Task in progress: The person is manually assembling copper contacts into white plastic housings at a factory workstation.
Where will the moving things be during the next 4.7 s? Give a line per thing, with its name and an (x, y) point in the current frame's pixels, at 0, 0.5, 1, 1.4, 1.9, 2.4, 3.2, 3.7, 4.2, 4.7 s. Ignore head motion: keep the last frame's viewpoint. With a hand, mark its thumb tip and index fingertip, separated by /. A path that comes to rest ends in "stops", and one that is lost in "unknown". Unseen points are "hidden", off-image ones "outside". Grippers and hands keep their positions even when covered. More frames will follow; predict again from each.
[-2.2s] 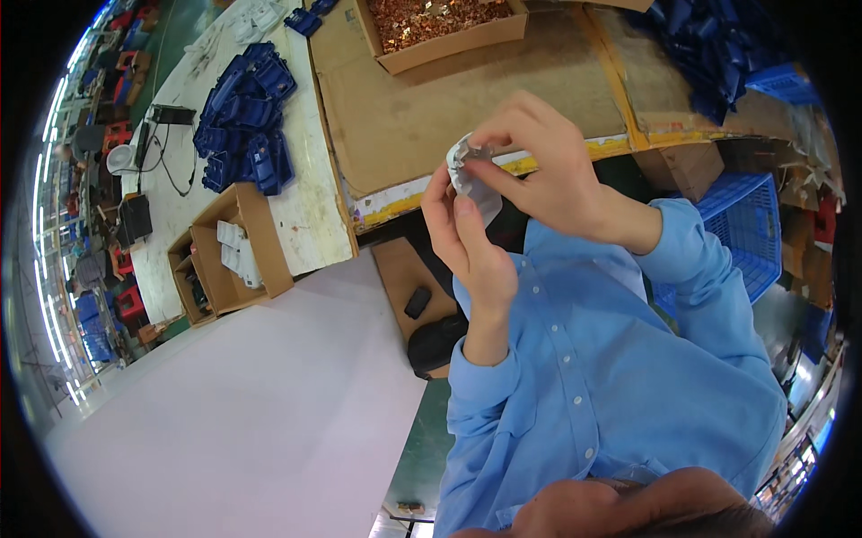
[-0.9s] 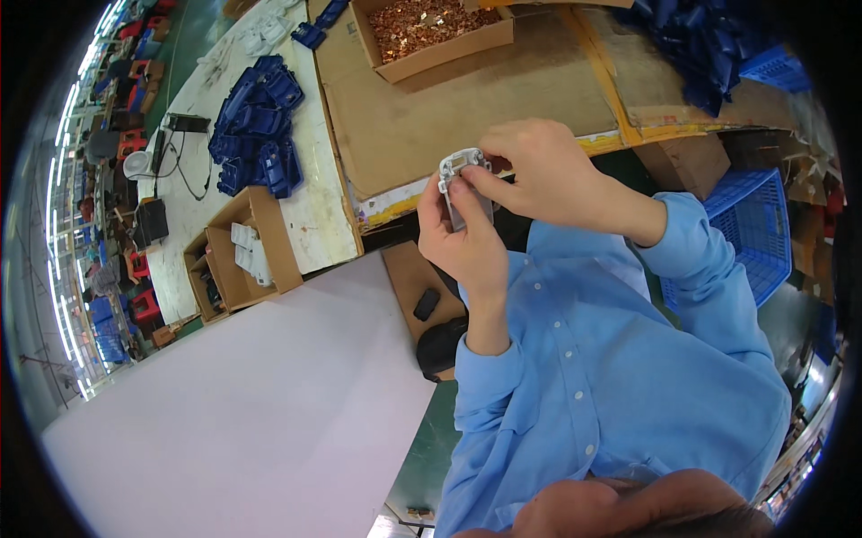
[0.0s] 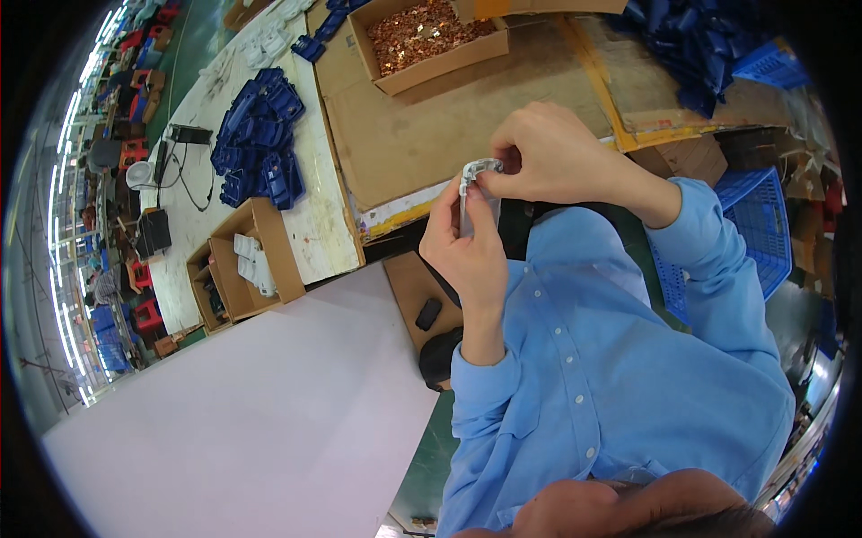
white plastic housing: (480, 194) (474, 190) (466, 186) (358, 164) (263, 60) (270, 45) (270, 45) hidden hidden hidden
white plastic housing: hidden hidden hidden hidden outside outside (281, 57) (424, 189) (591, 250) (583, 269)
left hand: (472, 187)/(465, 173) (475, 184)/(464, 170) (454, 173)/(450, 168) (336, 148)/(349, 164) (259, 59)/(258, 71) outside (271, 65)/(263, 60) (407, 192)/(393, 179) (592, 239)/(583, 222) (582, 261)/(573, 248)
right hand: (496, 176)/(523, 166) (491, 174)/(512, 165) (478, 169)/(499, 156) (405, 77)/(407, 69) (398, 77)/(400, 77) (402, 80)/(401, 75) (382, 49)/(381, 48) (407, 102)/(404, 100) (523, 149)/(523, 143) (552, 188)/(545, 181)

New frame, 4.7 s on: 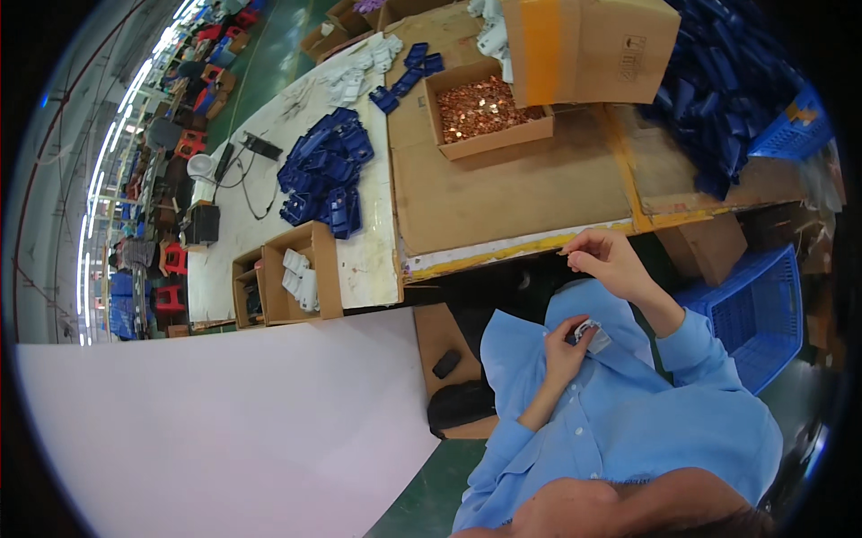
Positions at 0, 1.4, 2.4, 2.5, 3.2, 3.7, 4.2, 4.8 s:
white plastic housing: (593, 336) (540, 277) (556, 276) (555, 277) (557, 279) (557, 287) (546, 283) (364, 125)
small copper contact: (562, 253) (541, 268) hidden hidden hidden hidden hidden hidden
left hand: (593, 329)/(586, 316) (540, 280)/(542, 257) (554, 272)/(560, 257) (554, 272)/(561, 256) (554, 276)/(563, 264) (558, 282)/(566, 269) (549, 280)/(554, 267) (368, 136)/(368, 141)
right hand: (572, 259)/(566, 253) (554, 275)/(551, 270) (562, 263)/(571, 252) (559, 264)/(571, 253) (564, 269)/(574, 259) (568, 274)/(576, 263) (559, 273)/(565, 261) (465, 139)/(458, 129)

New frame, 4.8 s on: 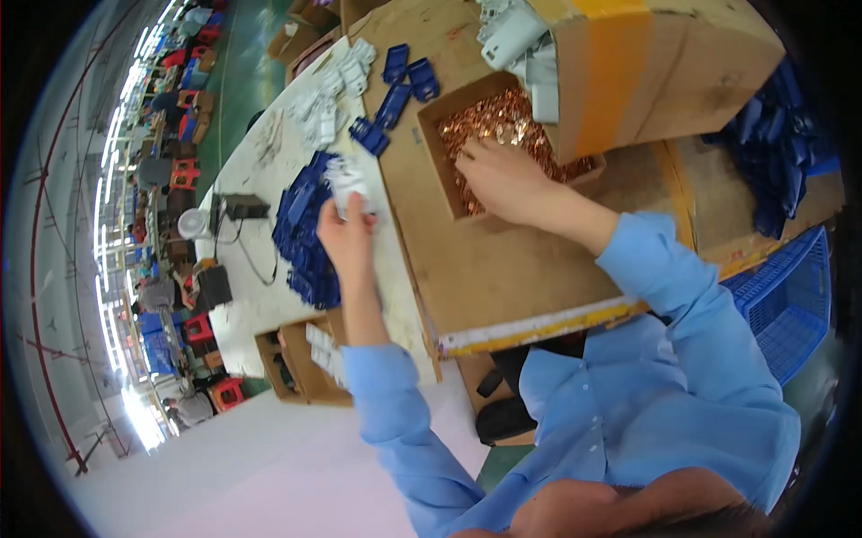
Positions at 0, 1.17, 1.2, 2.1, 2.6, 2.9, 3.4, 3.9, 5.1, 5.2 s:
white plastic housing: (512, 38) (437, 70) (405, 96) (607, 357) (589, 342) (586, 361) (569, 334) (578, 372) (596, 388) (595, 387)
small copper contact: hidden hidden hidden hidden (604, 349) (604, 346) (588, 327) (580, 371) hidden hidden
left hand: (356, 193)/(358, 197) (435, 107)/(414, 90) (412, 133)/(391, 116) (594, 338)/(592, 317) (592, 334)/(595, 315) (586, 357)/(587, 334) (573, 329)/(560, 303) (585, 377)/(582, 343) (590, 376)/(601, 359) (588, 375)/(596, 355)
right hand: (481, 181)/(469, 167) (469, 178)/(466, 176) (472, 174)/(469, 172) (619, 313)/(619, 308) (612, 355)/(611, 348) (612, 348)/(610, 343) (601, 328)/(599, 324) (594, 376)/(594, 367) (604, 373)/(612, 359) (603, 372)/(611, 357)

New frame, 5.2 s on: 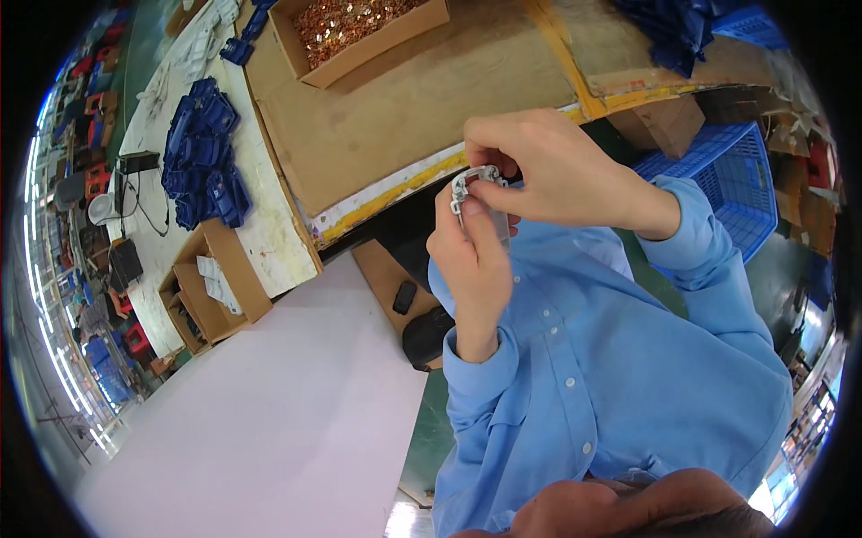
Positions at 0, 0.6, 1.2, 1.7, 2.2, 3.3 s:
white plastic housing: (482, 202) (486, 197) (325, 189) (188, 87) (200, 25) hidden
white plastic housing: hidden hidden hidden outside outside (245, 205)
left hand: (472, 194)/(480, 175) (483, 194)/(488, 175) (336, 202)/(327, 198) (190, 95)/(194, 101) outside (233, 169)/(232, 157)
right hand: (489, 184)/(494, 164) (497, 184)/(501, 163) (366, 83)/(370, 70) (344, 65)/(341, 65) (332, 62)/(326, 55) (345, 112)/(357, 116)

